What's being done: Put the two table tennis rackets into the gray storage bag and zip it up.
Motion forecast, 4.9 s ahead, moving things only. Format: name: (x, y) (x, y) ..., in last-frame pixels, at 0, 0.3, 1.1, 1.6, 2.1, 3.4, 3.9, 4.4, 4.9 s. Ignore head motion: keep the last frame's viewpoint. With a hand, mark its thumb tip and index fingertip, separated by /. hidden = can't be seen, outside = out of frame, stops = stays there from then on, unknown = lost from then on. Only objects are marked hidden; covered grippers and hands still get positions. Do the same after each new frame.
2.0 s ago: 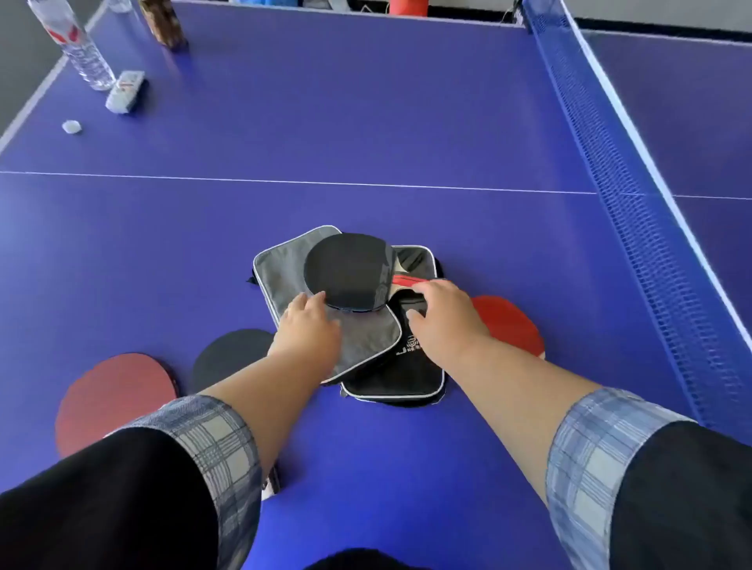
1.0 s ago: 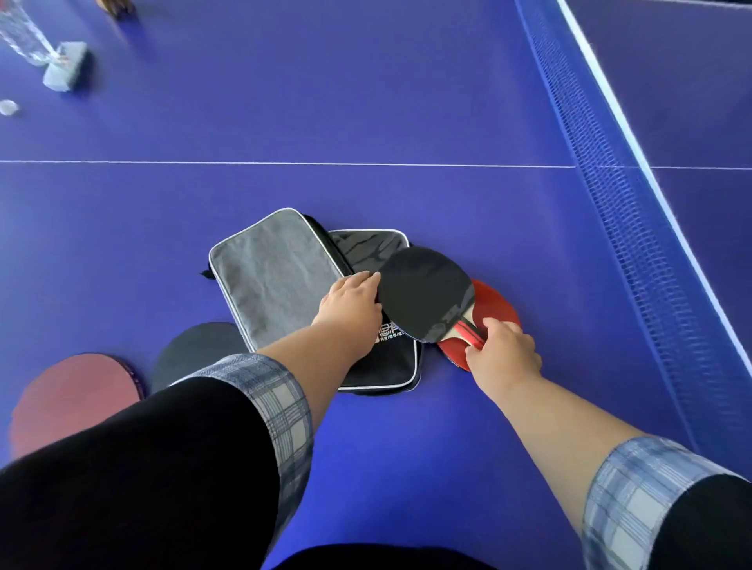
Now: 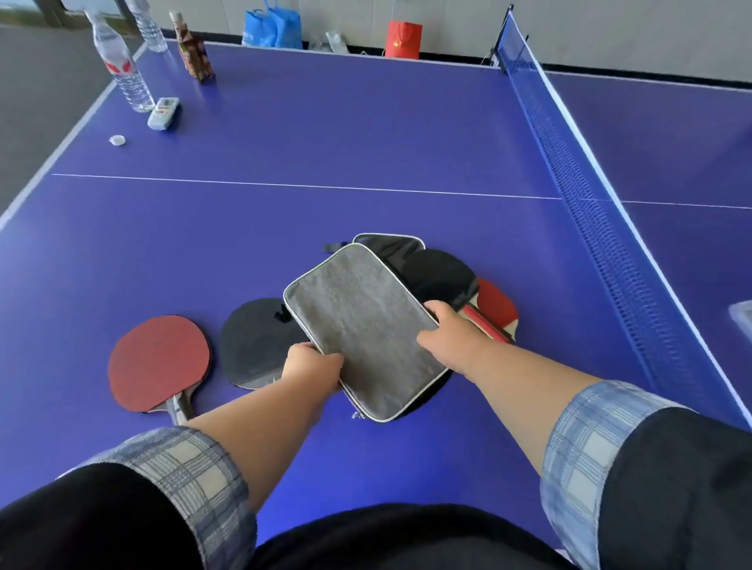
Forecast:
gray storage bag: (367, 331) (416, 415) (415, 417) (428, 423) (435, 446) (422, 484) stops
red racket with gray handle: (161, 368) (161, 368) (161, 368) (161, 368) (161, 368) (161, 368) (161, 368) (163, 374) (303, 369)
left hand: (335, 363)/(343, 360) (419, 466)/(410, 464) (360, 401)/(338, 396) (315, 372)/(340, 385) (368, 490)/(379, 461) (348, 484)/(332, 435) (125, 413)/(109, 403) (88, 368)/(112, 384) (237, 342)/(247, 344)
right hand: (420, 334)/(421, 306) (468, 393)/(449, 361) (478, 402)/(480, 397) (534, 358)/(501, 375) (504, 463)/(493, 443) (407, 476)/(406, 422) (184, 444)/(215, 413) (191, 435)/(191, 422) (366, 424)/(376, 402)

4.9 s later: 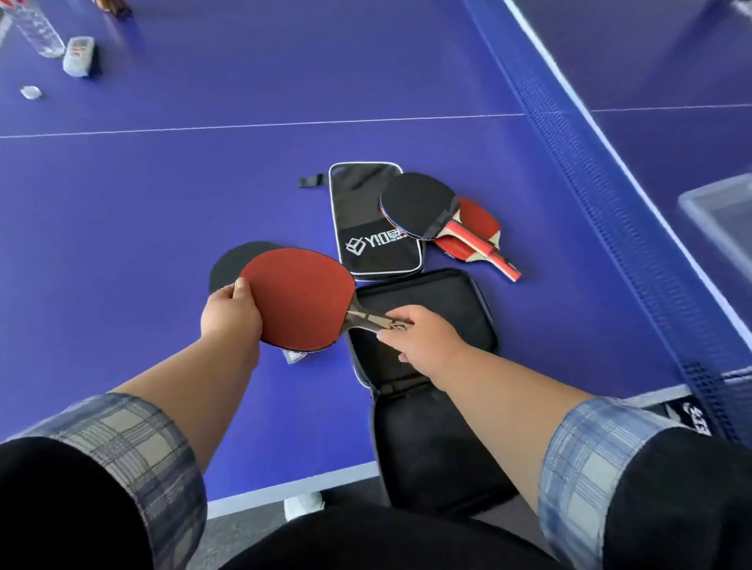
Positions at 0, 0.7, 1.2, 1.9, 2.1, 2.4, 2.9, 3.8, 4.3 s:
black racket with red handle: (427, 212) (427, 212) (427, 212) (427, 212) (427, 212) (428, 212) (416, 213) (402, 319) (400, 323)
red racket with gray handle: (305, 301) (395, 323) (391, 329) (408, 327) (416, 348) stops
left hand: (236, 278)/(245, 283) (353, 342)/(351, 348) (357, 347)/(345, 349) (397, 321)/(382, 296) (418, 291)/(411, 273) (423, 234)/(411, 228) (384, 194)/(379, 210) (361, 333)/(347, 330) (356, 343)/(334, 340)
right hand: (380, 334)/(385, 316) (474, 309)/(480, 301) (473, 314)/(481, 291) (518, 317)/(523, 300) (505, 283)/(509, 270) (473, 247)/(478, 233) (478, 247)/(473, 241) (470, 283)/(454, 273) (459, 299)/(450, 282)

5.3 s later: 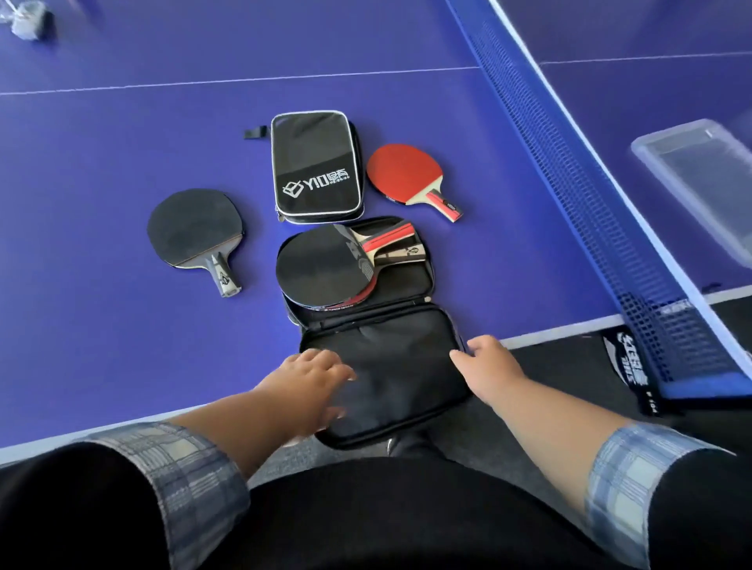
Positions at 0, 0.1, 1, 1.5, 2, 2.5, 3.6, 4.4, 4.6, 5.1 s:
gray storage bag: (376, 329) (374, 334) (364, 269) (351, 284) (343, 272) (342, 269) (344, 270) (349, 283) (352, 286) (362, 290)
left hand: (347, 409)/(357, 366) (322, 454)/(345, 391) (280, 264)/(277, 265) (279, 267)/(264, 248) (418, 277)/(416, 226) (418, 272)/(412, 225) (417, 279)/(407, 232) (395, 254)/(377, 219) (391, 254)/(378, 224) (373, 201)/(367, 193)
right hand: (451, 351)/(460, 351) (457, 365)/(469, 358) (446, 241)/(440, 242) (414, 234)/(419, 235) (454, 266)/(444, 271) (421, 297)/(440, 292) (459, 267)/(457, 256) (409, 213)/(407, 208) (421, 212)/(413, 212) (378, 201)/(377, 202)

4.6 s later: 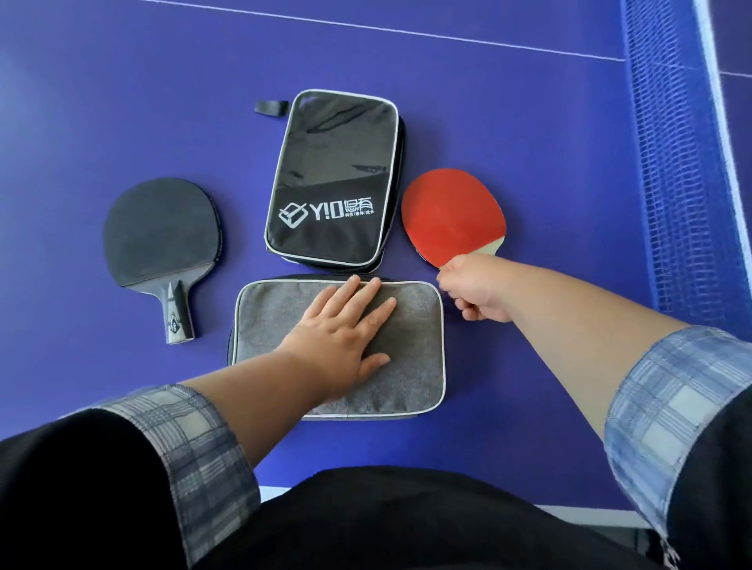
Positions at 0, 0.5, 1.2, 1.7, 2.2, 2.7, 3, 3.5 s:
gray storage bag: (340, 348) (347, 347) (324, 352) (320, 353) (320, 352) (309, 347) (299, 347) (293, 347)
left hand: (388, 354)/(389, 294) (389, 266)/(386, 245) (385, 265)/(388, 270) (353, 268)/(350, 271) (255, 271)/(257, 279) (210, 287)/(223, 290) (194, 329)/(206, 328) (224, 405)/(231, 406)
right hand: (453, 290)/(442, 287) (400, 256)/(398, 256) (344, 322)/(409, 276) (323, 318)/(397, 274) (327, 317)/(390, 277) (246, 339)/(287, 275) (250, 333)/(291, 271) (250, 325)/(295, 264)

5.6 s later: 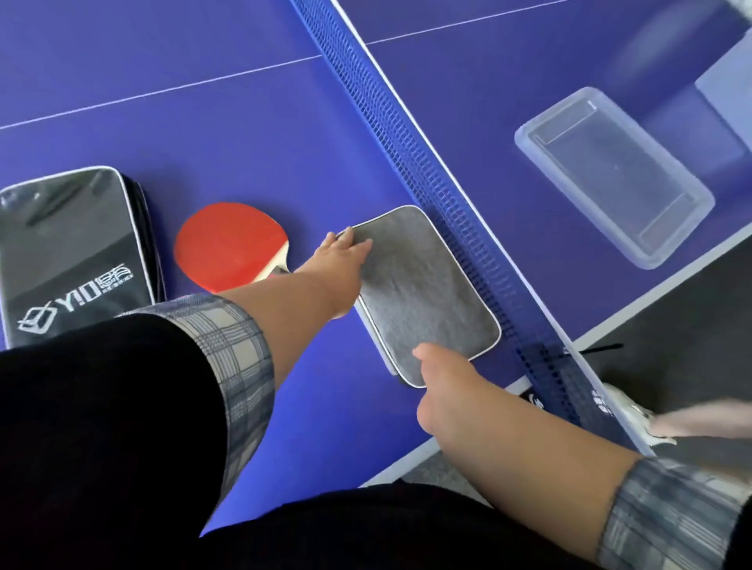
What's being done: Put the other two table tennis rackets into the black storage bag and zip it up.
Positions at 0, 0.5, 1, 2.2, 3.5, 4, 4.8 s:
black storage bag with logo: (73, 256) (73, 256) (87, 282) (219, 412) (166, 444) (209, 422) (220, 442)
left hand: (353, 278)/(364, 236) (62, 338)/(57, 294) (38, 367)/(30, 346) (212, 523)/(148, 484) outside (71, 508)/outside (145, 313)/(130, 272)
right hand: (416, 350)/(418, 363) (163, 320)/(173, 302) (129, 313)/(135, 304) (263, 441)/(264, 425) (103, 524)/(86, 466) (155, 505)/(138, 440) (296, 305)/(305, 300)

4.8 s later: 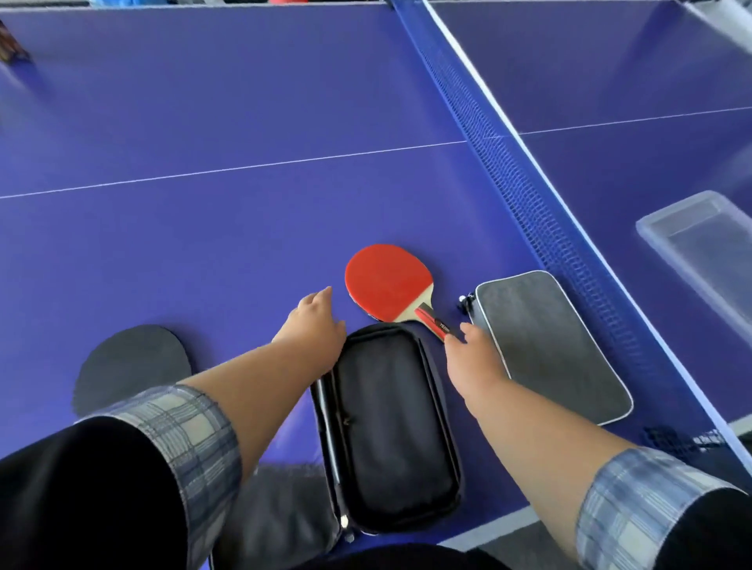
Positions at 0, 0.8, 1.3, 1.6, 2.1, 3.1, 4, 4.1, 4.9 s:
red racket with red handle: (392, 286) (386, 264) (386, 373) (386, 399) (387, 394) (393, 456) stops
black racket with gray handle: (132, 373) (132, 373) (132, 373) (132, 373) (132, 373) (142, 386) (370, 373) (374, 378) (373, 381)
left hand: (336, 320)/(326, 286) (344, 241)/(337, 221) (351, 335)/(354, 306) (359, 368)/(357, 330) (358, 381)/(360, 338) (71, 438)/(91, 424) (335, 412)/(330, 380) (344, 417)/(334, 387) (358, 423)/(325, 398)
right hand: (453, 337)/(455, 335) (431, 330)/(430, 323) (399, 469)/(413, 452) (397, 496)/(416, 489) (389, 448)/(398, 398) (173, 384)/(174, 381) (415, 379)/(414, 383) (418, 385)/(409, 372) (402, 409)/(412, 355)

